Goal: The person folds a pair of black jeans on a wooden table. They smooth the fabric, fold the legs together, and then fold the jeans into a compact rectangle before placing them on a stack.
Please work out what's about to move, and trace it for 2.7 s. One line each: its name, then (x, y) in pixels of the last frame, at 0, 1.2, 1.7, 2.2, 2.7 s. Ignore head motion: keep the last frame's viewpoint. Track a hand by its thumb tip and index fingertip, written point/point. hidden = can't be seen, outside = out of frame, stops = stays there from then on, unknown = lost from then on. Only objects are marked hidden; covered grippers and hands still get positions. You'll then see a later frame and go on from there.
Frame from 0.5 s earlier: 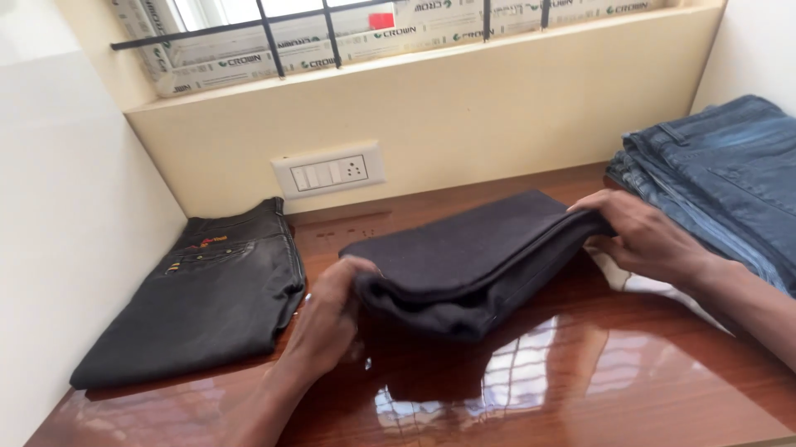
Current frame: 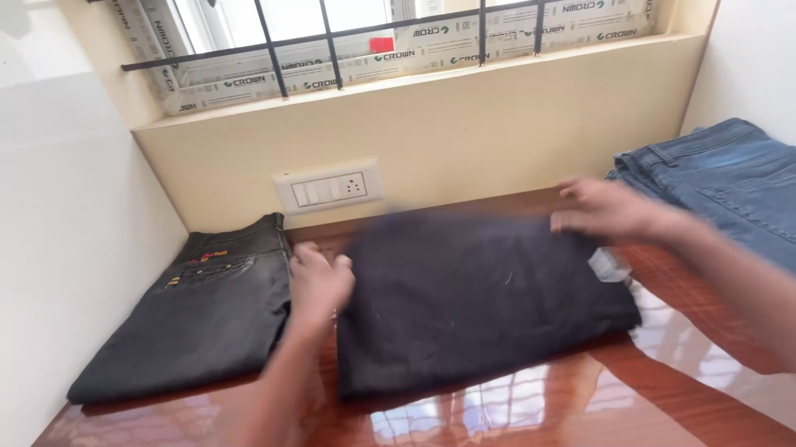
folded plain black jeans: (479, 302) (465, 288) (471, 297) (480, 313) (454, 284)
left hand: (349, 251)/(325, 247) (414, 275)/(396, 255) (395, 258)/(368, 251) (419, 264)/(381, 254) (383, 251)/(367, 240)
right hand: (550, 215)/(558, 178) (597, 319)/(543, 232) (542, 223)/(554, 224) (500, 227)/(502, 250) (461, 205)/(453, 219)

